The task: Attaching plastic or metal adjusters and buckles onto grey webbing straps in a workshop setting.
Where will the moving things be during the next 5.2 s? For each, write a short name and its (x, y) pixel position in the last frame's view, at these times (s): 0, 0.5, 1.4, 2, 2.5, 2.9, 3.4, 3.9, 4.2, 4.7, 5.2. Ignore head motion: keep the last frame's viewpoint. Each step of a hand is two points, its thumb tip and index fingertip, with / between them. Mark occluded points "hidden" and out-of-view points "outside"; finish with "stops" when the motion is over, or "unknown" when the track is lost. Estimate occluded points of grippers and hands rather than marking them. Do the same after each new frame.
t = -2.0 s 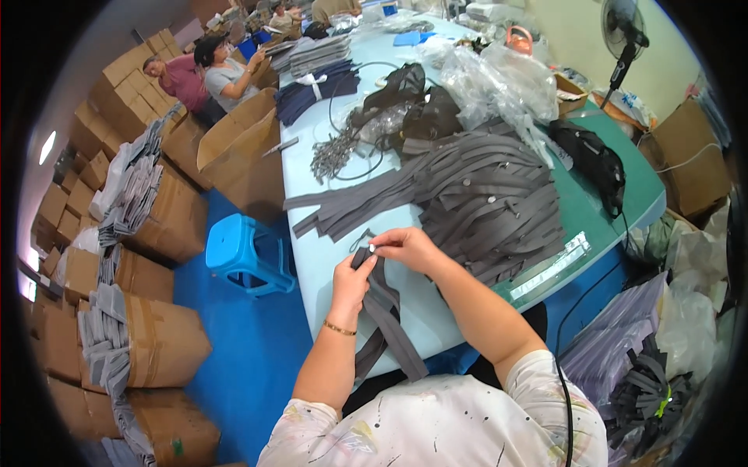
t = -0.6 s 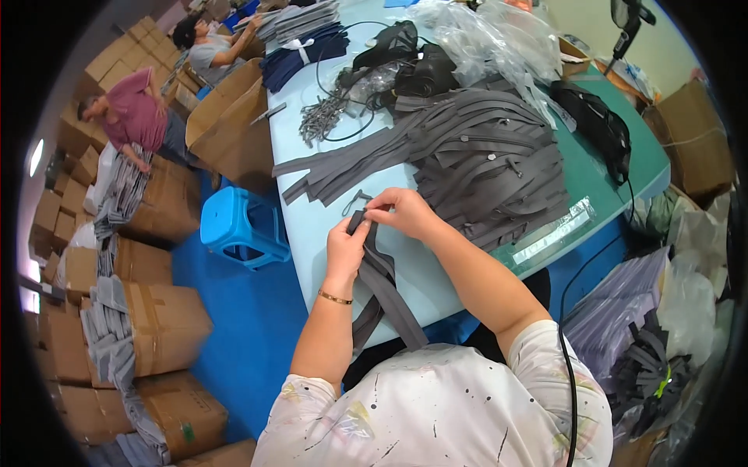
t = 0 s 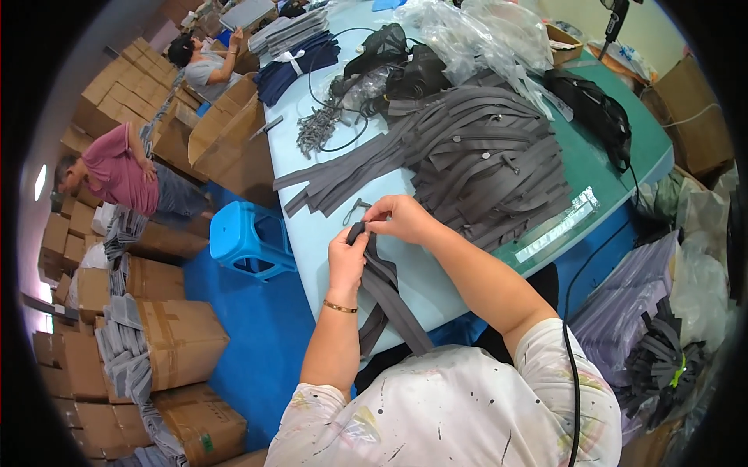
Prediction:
left hand: (367, 227)/(370, 230) (364, 222)/(364, 224) (364, 224)/(367, 224) (367, 224)/(368, 225) (368, 225)/(370, 227) (367, 223)/(370, 227) (367, 222)/(364, 221) (369, 225)/(363, 225) (367, 225)/(364, 226) (368, 227)/(362, 227) (361, 222)/(360, 218)

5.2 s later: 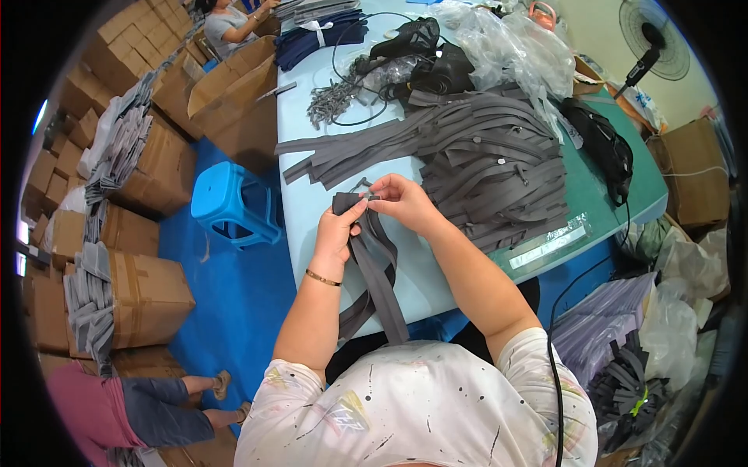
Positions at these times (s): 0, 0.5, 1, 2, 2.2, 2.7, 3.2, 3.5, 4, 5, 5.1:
left hand: (364, 202)/(362, 197) (369, 205)/(365, 198) (369, 205)/(368, 201) (359, 202)/(361, 198) (364, 204)/(364, 201) (370, 206)/(369, 203) (369, 205)/(365, 200) (368, 207)/(363, 205) (371, 206)/(365, 206) (374, 203)/(376, 208) (373, 204)/(375, 209)
right hand: (371, 204)/(370, 194) (376, 206)/(379, 198) (378, 209)/(379, 199) (374, 202)/(374, 198) (377, 206)/(377, 203) (380, 210)/(383, 203) (378, 205)/(368, 192) (379, 203)/(369, 191) stops

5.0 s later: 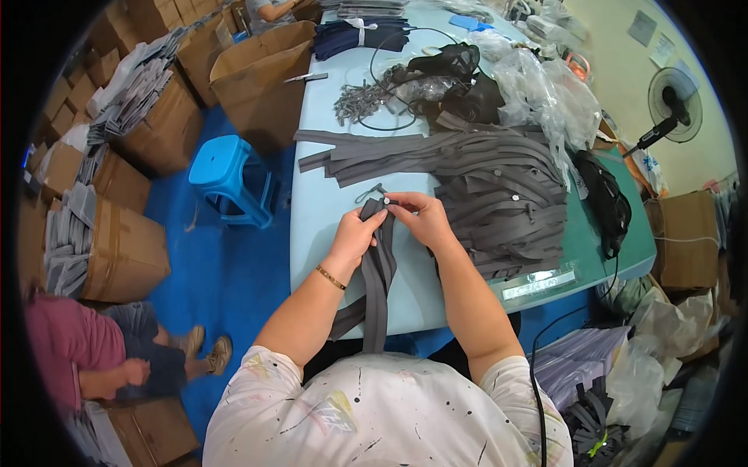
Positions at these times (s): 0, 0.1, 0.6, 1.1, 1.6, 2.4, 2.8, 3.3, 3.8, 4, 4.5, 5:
grey zipper strip: (374, 276) (373, 277) (374, 279) (372, 280) (368, 282) (367, 277) (365, 278) (365, 278) (367, 274) (369, 278) (379, 249) (489, 167)
grey zipper strip: (387, 266) (385, 268) (387, 270) (385, 272) (382, 271) (382, 267) (381, 268) (380, 268) (383, 271) (385, 272) (363, 284) (374, 273)
metal zipper slider: (387, 201) (384, 203) (386, 202) (385, 207) (381, 205) (384, 209) (389, 203) (384, 207) (378, 201) (394, 196) (440, 183) (487, 172)
left hand: (384, 210)/(385, 216) (383, 211)/(384, 217) (385, 213)/(385, 218) (384, 217)/(386, 220) (381, 213)/(381, 219) (383, 220)/(383, 225) (385, 217)/(383, 223) (382, 214)/(382, 217) (380, 205)/(375, 202) (389, 213)/(386, 212) (391, 217)/(389, 216) (379, 201)/(395, 199)
right hand: (392, 209)/(388, 196) (391, 209)/(387, 197) (392, 206)/(390, 198) (390, 211)/(389, 206) (386, 211)/(387, 206) (390, 217)/(389, 210) (393, 210)/(394, 206) (403, 197)/(400, 185) (384, 209)/(380, 192) (391, 214)/(387, 200) (389, 203)/(391, 203) (544, 136)/(544, 157)

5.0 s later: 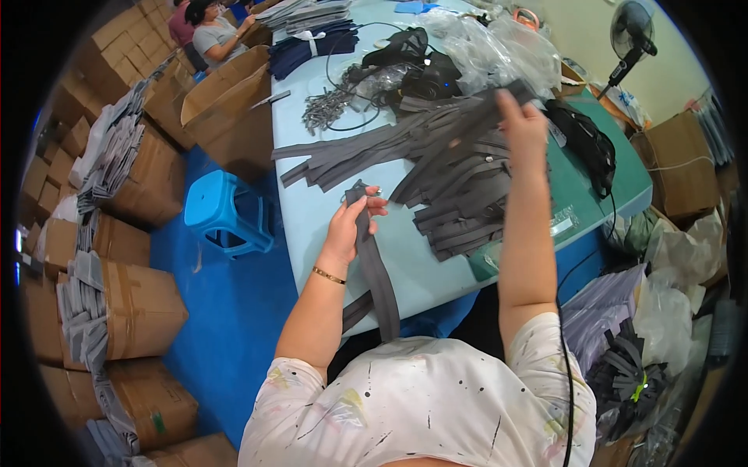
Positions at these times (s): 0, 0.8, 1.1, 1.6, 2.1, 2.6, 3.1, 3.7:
grey zipper strip: (373, 264) (378, 265) (372, 269) (366, 262) (397, 268) (413, 260) (363, 264) (359, 261)
metal zipper slider: hidden hidden hidden hidden (375, 200) (375, 200) (382, 199) (368, 186)
left hand: (361, 195)/(376, 191) (377, 205)/(387, 197) (377, 207)/(381, 194) (342, 191)/(351, 186) (406, 227)/(403, 222) (411, 245)/(418, 235) (341, 194)/(340, 192) (332, 194)/(334, 195)
right hand: (500, 94)/(506, 114) (376, 197)/(381, 193) (386, 194)/(385, 186) (394, 191)/(389, 185) (418, 227)/(406, 215) (412, 226)/(411, 214) (389, 203)/(388, 199) (372, 186)/(371, 184)

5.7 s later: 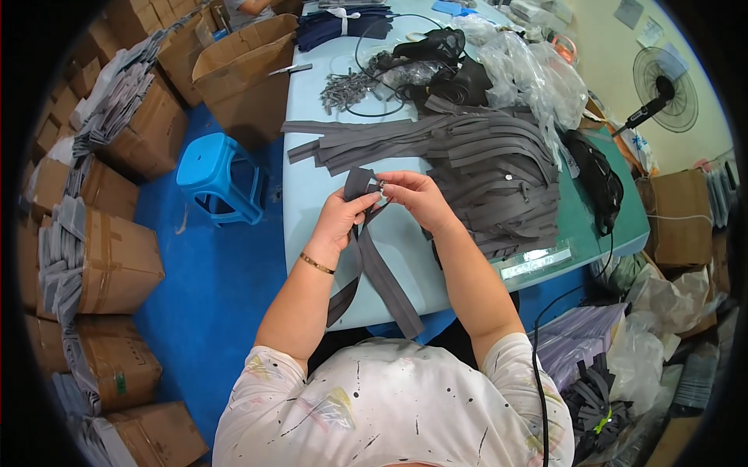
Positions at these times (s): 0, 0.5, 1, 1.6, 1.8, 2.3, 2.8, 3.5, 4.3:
left hand: (375, 196)/(373, 193) (379, 197)/(374, 193) (380, 201)/(376, 197) (382, 208)/(377, 204) (379, 208)/(375, 204) (373, 196)/(374, 196) (368, 193)/(368, 185) (360, 185)/(360, 174) (367, 195)/(370, 184)
right hand: (389, 186)/(379, 178) (386, 186)/(378, 183) (388, 189)/(382, 189) (388, 195)/(388, 193) (387, 196)/(387, 193) (385, 193)/(381, 186) (386, 188)/(379, 177) (379, 187)/(379, 173) (379, 194)/(384, 187)

